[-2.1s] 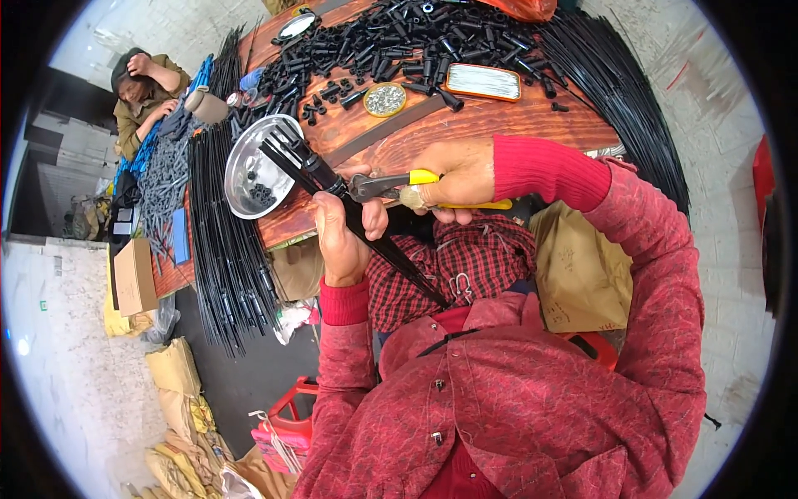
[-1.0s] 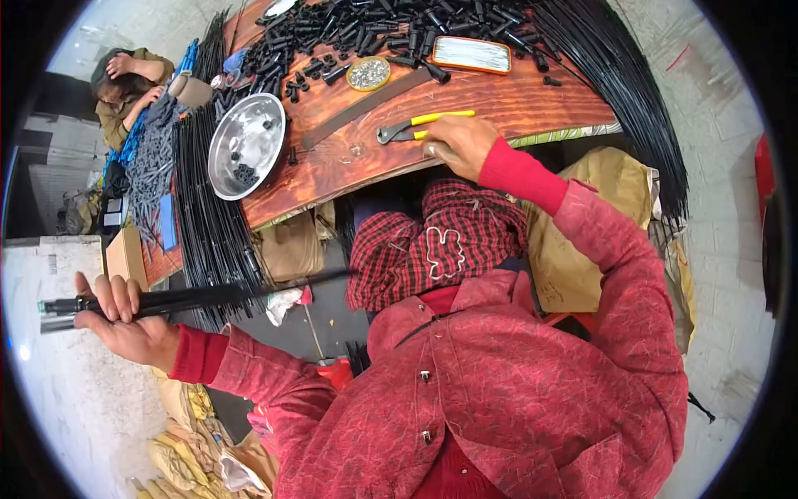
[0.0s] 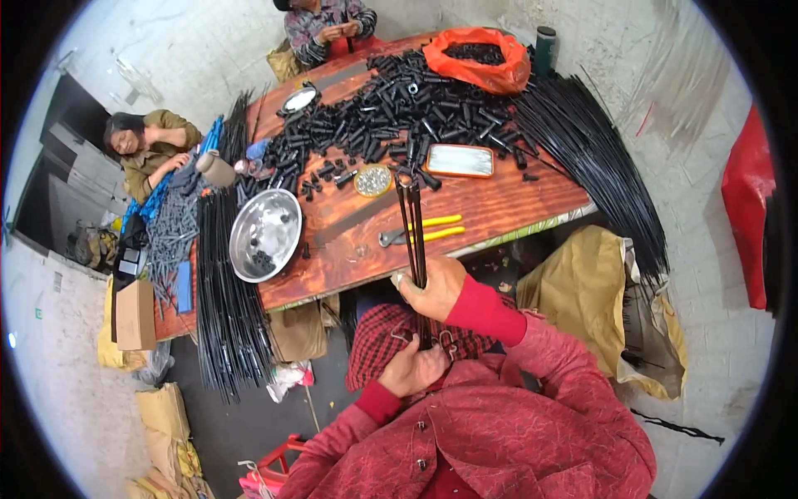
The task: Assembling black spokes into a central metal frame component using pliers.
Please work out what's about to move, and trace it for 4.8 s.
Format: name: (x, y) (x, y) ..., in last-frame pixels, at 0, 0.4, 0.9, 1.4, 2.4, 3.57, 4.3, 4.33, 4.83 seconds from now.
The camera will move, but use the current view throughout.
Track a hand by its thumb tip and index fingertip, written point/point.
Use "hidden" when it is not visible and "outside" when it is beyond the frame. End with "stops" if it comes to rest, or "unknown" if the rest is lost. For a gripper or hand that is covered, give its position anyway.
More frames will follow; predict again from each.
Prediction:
bundle of black spokes: (418, 259) (370, 264) (342, 284) (348, 289) (350, 295) (341, 316) (341, 300) (341, 300) (337, 307)
left hand: (416, 336)/(431, 345) (345, 246)/(314, 201) (316, 241)/(287, 205) (337, 247)/(284, 185) (312, 246)/(304, 233) (331, 282)/(316, 272) (302, 267)/(301, 256) (303, 267)/(301, 256) (293, 273)/(295, 263)
right hand: (401, 277)/(424, 285) (369, 288)/(383, 289) (352, 267)/(350, 232) (329, 228)/(322, 224) (332, 253)/(322, 231) (356, 296)/(333, 264) (326, 265)/(324, 252) (325, 264)/(325, 252) (321, 266)/(319, 258)

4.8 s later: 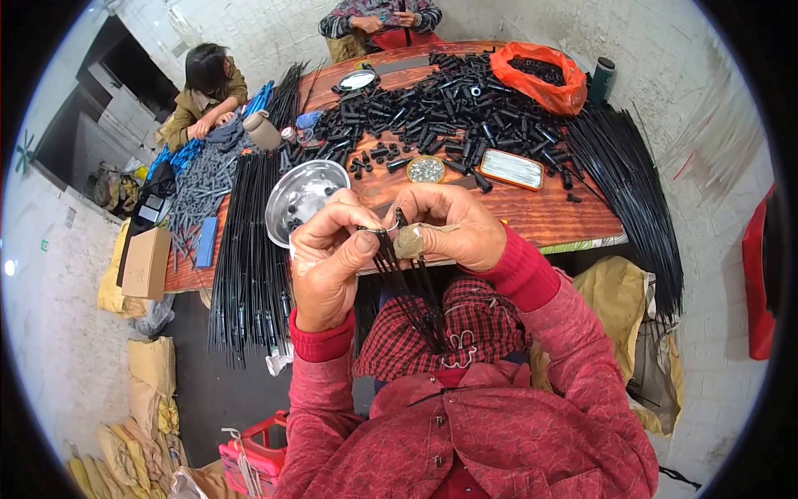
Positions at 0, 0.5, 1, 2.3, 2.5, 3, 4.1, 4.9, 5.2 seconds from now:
bundle of black spokes: (409, 282) (410, 277) (419, 297) (403, 237) (401, 256) (393, 286) (377, 276) stops
small black plastic hub cap: hidden hidden hidden (301, 195) (319, 173) (324, 175) (336, 209) (330, 197) (335, 205)
left hand: (376, 239)/(372, 230) (381, 232)/(376, 223) (436, 244)/(428, 230) (295, 200)/(296, 194) (309, 175)/(318, 165) (309, 170)/(330, 159) (312, 206)/(334, 192) (310, 197)/(332, 172) (314, 199)/(331, 187)
right hand: (403, 238)/(393, 231) (397, 252)/(391, 222) (447, 246)/(448, 227) (414, 213)/(409, 213) (401, 226)/(392, 220) (391, 257)/(379, 239) (358, 248)/(351, 234) stops

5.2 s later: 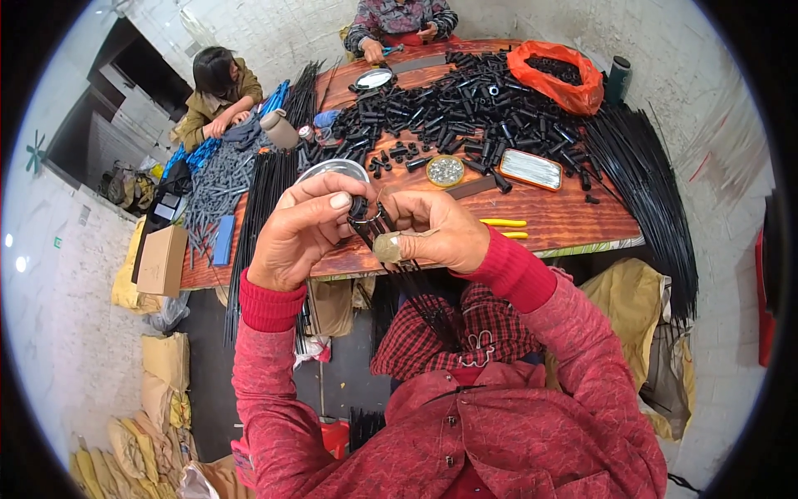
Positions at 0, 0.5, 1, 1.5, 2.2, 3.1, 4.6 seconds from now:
bundle of black spokes: (403, 272) (405, 272) (405, 276) (405, 277) (407, 280) (404, 270) (423, 277)
small black plastic hub cap: (358, 206) (363, 215) (364, 217) (360, 218) (364, 225) (365, 208) (398, 212)
left hand: (337, 200)/(354, 188) (343, 203)/(364, 196) (346, 205)/(364, 195) (344, 204)/(356, 196) (345, 208)/(358, 199) (359, 235)/(352, 188) (381, 230)/(380, 202)
right hand: (382, 250)/(374, 236) (382, 253)/(375, 239) (383, 255)/(372, 240) (384, 253)/(372, 237) (388, 248)/(376, 241) (382, 234)/(370, 228) (418, 241)/(395, 227)

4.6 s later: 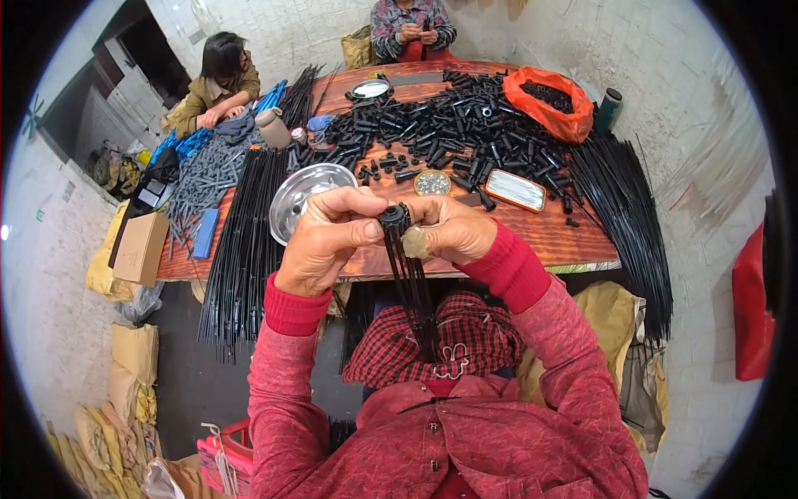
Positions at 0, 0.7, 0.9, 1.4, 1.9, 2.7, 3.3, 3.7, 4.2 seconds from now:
yellow-handled pliers: (485, 236) (485, 236) (485, 236) (485, 236) (485, 236) (485, 236) (485, 236) (485, 236) (468, 240)
bundle of black spokes: (411, 281) (397, 271) (390, 272) (383, 273) (381, 277) (394, 266) (406, 264) (397, 272) (400, 265)
small black plastic hub cap: (393, 216) (363, 208) (347, 202) (341, 203) (336, 206) (360, 204) (375, 198) (350, 189) (364, 192)
left hand: (375, 231)/(377, 204) (356, 222)/(358, 174) (351, 219)/(350, 187) (348, 216)/(347, 181) (352, 216)/(352, 182) (380, 216)/(368, 183) (394, 208)/(390, 177) (366, 194)/(370, 189) (357, 193)/(387, 193)
right hand: (410, 245)/(386, 231) (374, 246)/(377, 241) (355, 236)/(366, 227) (359, 236)/(366, 235) (353, 241)/(374, 239) (399, 221)/(394, 197) (408, 202)/(402, 204) (461, 224)/(469, 207) (477, 261)/(484, 246)

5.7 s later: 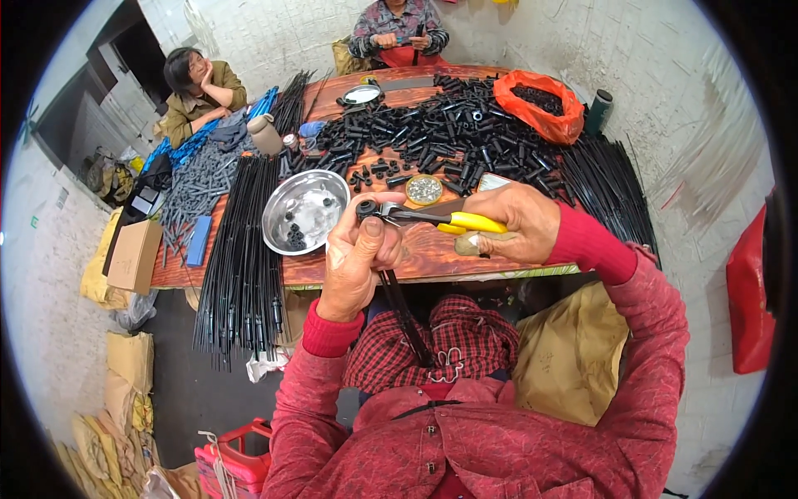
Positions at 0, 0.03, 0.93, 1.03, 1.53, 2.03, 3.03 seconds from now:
yellow-handled pliers: (454, 221) (453, 219) (458, 246) (454, 239) (470, 230) (458, 239) (457, 217)
right hand: (468, 253)/(461, 233) (466, 254)/(460, 234) (466, 246)/(466, 291) (472, 266)/(459, 267) (484, 259)/(470, 251) (480, 219)/(476, 283) (481, 239)/(464, 237)

